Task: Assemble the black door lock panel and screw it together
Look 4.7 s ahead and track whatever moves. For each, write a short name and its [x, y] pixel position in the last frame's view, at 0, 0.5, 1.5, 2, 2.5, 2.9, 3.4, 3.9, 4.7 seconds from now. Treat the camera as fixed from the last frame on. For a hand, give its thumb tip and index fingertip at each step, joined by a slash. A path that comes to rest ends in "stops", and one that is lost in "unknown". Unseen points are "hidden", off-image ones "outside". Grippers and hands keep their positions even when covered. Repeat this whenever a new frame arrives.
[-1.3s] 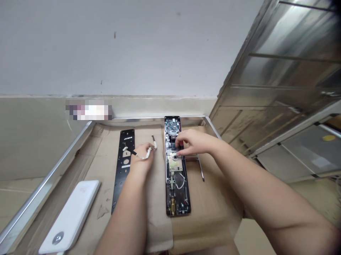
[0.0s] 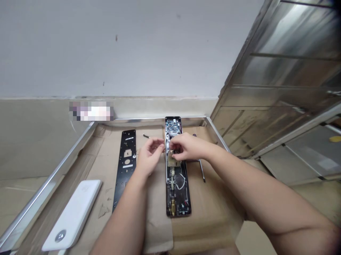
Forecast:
small square brass plate: [174, 159] [168, 150] [169, 146] [156, 149] [149, 152] [148, 151] [147, 150] stops
left hand: [164, 145]/[164, 141] [165, 146]/[166, 141] [162, 143]/[161, 139] [156, 148]/[155, 143] [146, 152]/[145, 143] [157, 155]/[158, 149] [156, 155]/[155, 147] [154, 155]/[155, 151] [153, 154]/[154, 153]
right hand: [175, 156]/[174, 153] [170, 148]/[167, 144] [171, 144]/[170, 139] [172, 142]/[171, 140] [174, 141]/[172, 141] [179, 134]/[178, 134] [188, 127]/[188, 128] stops

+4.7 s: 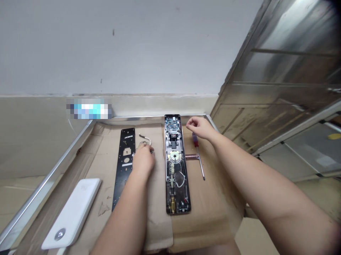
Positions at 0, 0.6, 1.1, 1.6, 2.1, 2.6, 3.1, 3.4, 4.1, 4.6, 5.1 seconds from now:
left hand: [152, 153]/[154, 151] [156, 152]/[156, 151] [155, 153]/[155, 151] [153, 153]/[154, 151] [162, 143]/[163, 138] [176, 159]/[179, 155] [177, 158]/[178, 156] [176, 158]/[179, 155] [177, 159]/[179, 156] [176, 160]/[179, 156] [173, 164]/[179, 156]

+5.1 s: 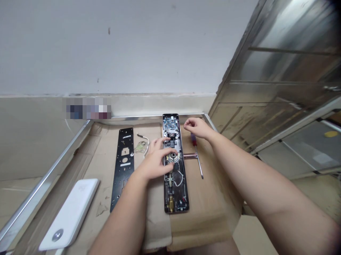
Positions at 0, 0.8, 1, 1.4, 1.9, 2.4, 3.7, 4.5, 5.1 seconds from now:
small square brass plate: [141, 147] [141, 147] [141, 147] [141, 147] [142, 145] [143, 142] [176, 160] stops
left hand: [171, 163]/[177, 155] [172, 161]/[177, 155] [172, 160]/[177, 155] [172, 159]/[177, 154] [142, 147]/[141, 144] [144, 140]/[143, 138] [176, 158]/[174, 152] stops
right hand: [185, 128]/[185, 128] [185, 128]/[185, 128] [185, 128]/[185, 128] [185, 128]/[185, 128] [184, 129]/[184, 129] [184, 129]/[184, 129] [184, 129]/[183, 129] [175, 154]/[175, 154] [173, 154]/[177, 147]

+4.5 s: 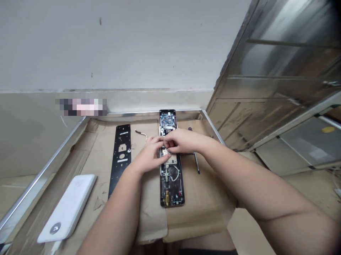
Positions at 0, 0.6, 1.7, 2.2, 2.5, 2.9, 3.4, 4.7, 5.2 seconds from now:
white cable with black ends: [147, 140] [147, 140] [147, 140] [148, 144] [157, 133] [167, 142] [154, 135] [161, 157] [142, 142]
left hand: [170, 155]/[171, 150] [170, 155]/[169, 149] [169, 154]/[171, 146] [147, 148]/[149, 141] [155, 139]/[160, 131] [163, 147]/[172, 141] [153, 137]/[157, 135] [165, 139]/[155, 131] [169, 139]/[166, 135]
right hand: [172, 150]/[171, 149] [169, 150]/[174, 143] [183, 129]/[190, 128] [190, 127]/[192, 126] [183, 128]/[177, 114] [178, 128]/[171, 122] [179, 127]/[174, 128] [178, 125]/[173, 125] [177, 127]/[176, 127]

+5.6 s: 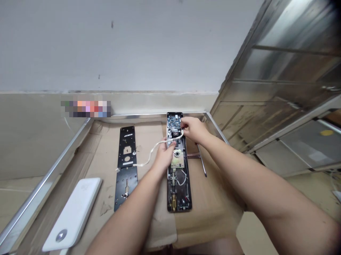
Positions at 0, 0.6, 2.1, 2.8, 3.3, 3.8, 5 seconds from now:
white cable with black ends: [152, 150] [155, 145] [157, 146] [150, 150] [160, 151] [163, 138] [177, 126]
left hand: [176, 141]/[174, 138] [180, 144]/[174, 137] [186, 152]/[178, 140] [168, 140]/[163, 133] [177, 147]/[171, 134] [176, 150]/[167, 133] unknown
right hand: [184, 131]/[184, 130] [184, 131]/[183, 131] [183, 132]/[183, 131] [177, 147]/[173, 145] [177, 146]/[176, 146] [176, 142]/[177, 142] [180, 142]/[183, 143]

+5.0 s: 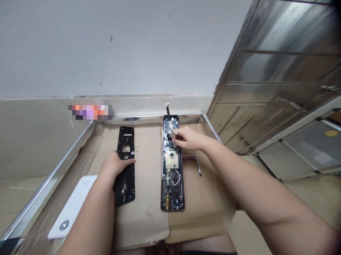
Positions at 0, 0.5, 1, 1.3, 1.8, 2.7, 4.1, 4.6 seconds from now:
white cable with black ends: [171, 127] [165, 134] [164, 144] [162, 127] [142, 148] stops
black perforated back plate: hidden [133, 161] [154, 159] [165, 156] [166, 155] [172, 160] stops
right hand: [175, 142]/[177, 143] [173, 144]/[178, 145] [172, 146]/[173, 148] [175, 142]/[171, 142] [177, 132]/[176, 127] [171, 133]/[169, 132] stops

